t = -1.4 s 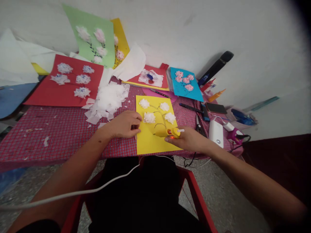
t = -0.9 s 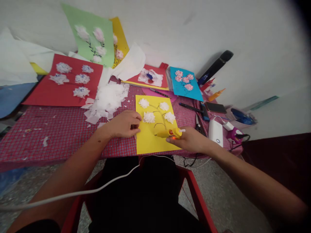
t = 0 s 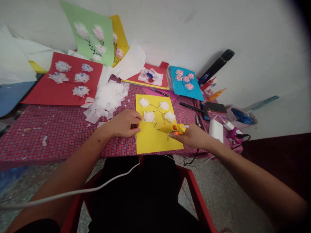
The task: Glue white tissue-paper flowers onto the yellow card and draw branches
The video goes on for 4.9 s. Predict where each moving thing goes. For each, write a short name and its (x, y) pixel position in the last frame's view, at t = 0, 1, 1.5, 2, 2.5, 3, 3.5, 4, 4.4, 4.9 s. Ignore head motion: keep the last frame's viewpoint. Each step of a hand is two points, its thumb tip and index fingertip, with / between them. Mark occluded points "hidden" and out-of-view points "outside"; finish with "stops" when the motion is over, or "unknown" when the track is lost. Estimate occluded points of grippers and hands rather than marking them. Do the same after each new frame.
right hand: (170, 134)/(174, 138) (170, 139)/(174, 142) (167, 137)/(169, 140) (168, 135)/(173, 139) (171, 137)/(175, 141) (168, 134)/(169, 136) (166, 136)/(170, 139) (170, 135)/(174, 139) (172, 138)/(177, 142) (171, 141)/(171, 142)

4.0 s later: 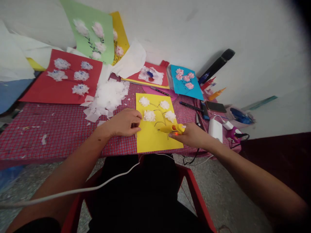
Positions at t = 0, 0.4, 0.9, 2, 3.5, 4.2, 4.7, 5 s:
yellow hot glue gun: (175, 128) (177, 130) (176, 134) (182, 134) (195, 122) (185, 105) (181, 107) (182, 109)
right hand: (170, 134)/(174, 138) (172, 137)/(177, 141) (171, 140)/(171, 141) (175, 142)/(182, 146) (189, 133)/(192, 130) (184, 109)/(185, 116) (181, 109)/(185, 116) (176, 127)/(177, 131)

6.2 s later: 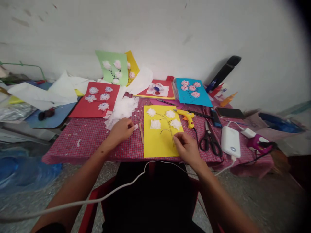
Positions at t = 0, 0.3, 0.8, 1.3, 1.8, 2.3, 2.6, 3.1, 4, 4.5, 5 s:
thin wooden stick: (141, 132) (138, 125) (134, 137) (152, 145) (162, 143) (172, 151) (171, 151) (169, 124) (171, 127) (174, 127) (171, 142)
small white tissue square: (136, 127) (129, 127) (126, 130) (141, 134) (146, 138) (154, 157) (156, 156) hidden hidden hidden (162, 136)
left hand: (135, 126)/(131, 130) (130, 127)/(127, 130) (129, 130)/(127, 129) (143, 134)/(143, 133) (146, 141)/(147, 137) (153, 158)/(157, 158) (155, 156)/(160, 156) (162, 133)/(160, 138) (161, 134)/(159, 138) (161, 134)/(162, 135) (122, 129)/(122, 128)
right hand: (173, 137)/(173, 139) (140, 132)/(141, 129) (142, 132)/(137, 129) (153, 144)/(148, 138) (159, 143)/(154, 140) (170, 152)/(166, 153) (168, 152)/(164, 158) (163, 127)/(163, 132) (164, 130)/(162, 133) (165, 128)/(164, 132) (167, 143)/(164, 146)

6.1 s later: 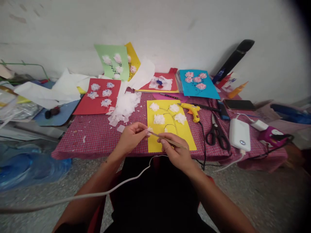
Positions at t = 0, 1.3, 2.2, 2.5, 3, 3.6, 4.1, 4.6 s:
thin wooden stick: (166, 139) (183, 132) (172, 122) (164, 118) (166, 119) (168, 120) (176, 119) (174, 138)
small white tissue square: (149, 131) (162, 137) (160, 131) hidden hidden hidden (166, 133) (166, 133)
left hand: (150, 131)/(147, 129) (158, 139)/(161, 135) (160, 135)/(163, 131) (160, 131)/(160, 132) (162, 129)/(163, 132) (162, 131)/(163, 132) (155, 132)/(159, 131) (122, 129)/(122, 127)
right hand: (163, 141)/(158, 136) (175, 130)/(172, 130) (166, 124)/(166, 129) (163, 122)/(164, 127) (164, 122)/(165, 126) (166, 122)/(167, 127) (173, 120)/(171, 125) (172, 137)/(172, 144)

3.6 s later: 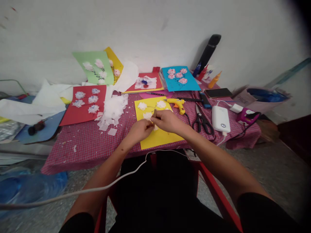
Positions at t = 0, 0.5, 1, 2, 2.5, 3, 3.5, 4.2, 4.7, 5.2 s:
thin wooden stick: (155, 116) (160, 114) (160, 131) (154, 133) (159, 126) (162, 118) (170, 110) (169, 113) (167, 114) (163, 115)
small white tissue square: (112, 131) (112, 131) (112, 133) (141, 133) (145, 134) (147, 130) (154, 129) (162, 127) hidden hidden
left hand: (152, 127)/(153, 128) (145, 130)/(149, 128) (113, 132)/(113, 130) (141, 133)/(140, 132) (147, 136)/(146, 132) (151, 129)/(149, 128) (161, 125)/(161, 124) (160, 125)/(161, 125) (157, 125)/(160, 125) (157, 125)/(157, 128)
right hand: (153, 119)/(155, 123) (157, 115)/(157, 120) (158, 130)/(159, 137) (155, 134)/(151, 133) (159, 122)/(159, 125) (156, 116)/(160, 121) (165, 108)/(168, 114) (165, 114)/(168, 118) (162, 116)/(165, 120) (160, 118)/(162, 122)

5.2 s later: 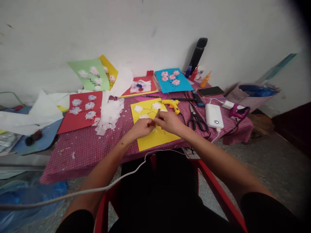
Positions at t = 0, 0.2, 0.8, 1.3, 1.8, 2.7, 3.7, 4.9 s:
thin wooden stick: (158, 116) (159, 116) (160, 115) (169, 121) (167, 126) (162, 126) (164, 126) (164, 131)
small white tissue square: hidden hidden hidden hidden hidden hidden (98, 130) (104, 140)
left hand: (153, 127)/(153, 129) (154, 127)/(155, 129) (151, 127)/(155, 126) (145, 127)/(150, 125) (139, 128)/(142, 123) (136, 136)/(141, 131) (96, 129)/(96, 128) (105, 139)/(108, 136)
right hand: (155, 119)/(158, 123) (156, 118)/(158, 123) (158, 115)/(160, 119) (166, 121)/(165, 119) (164, 127)/(162, 125) (161, 131)/(157, 126) (162, 131)/(158, 126) (162, 136)/(159, 129)

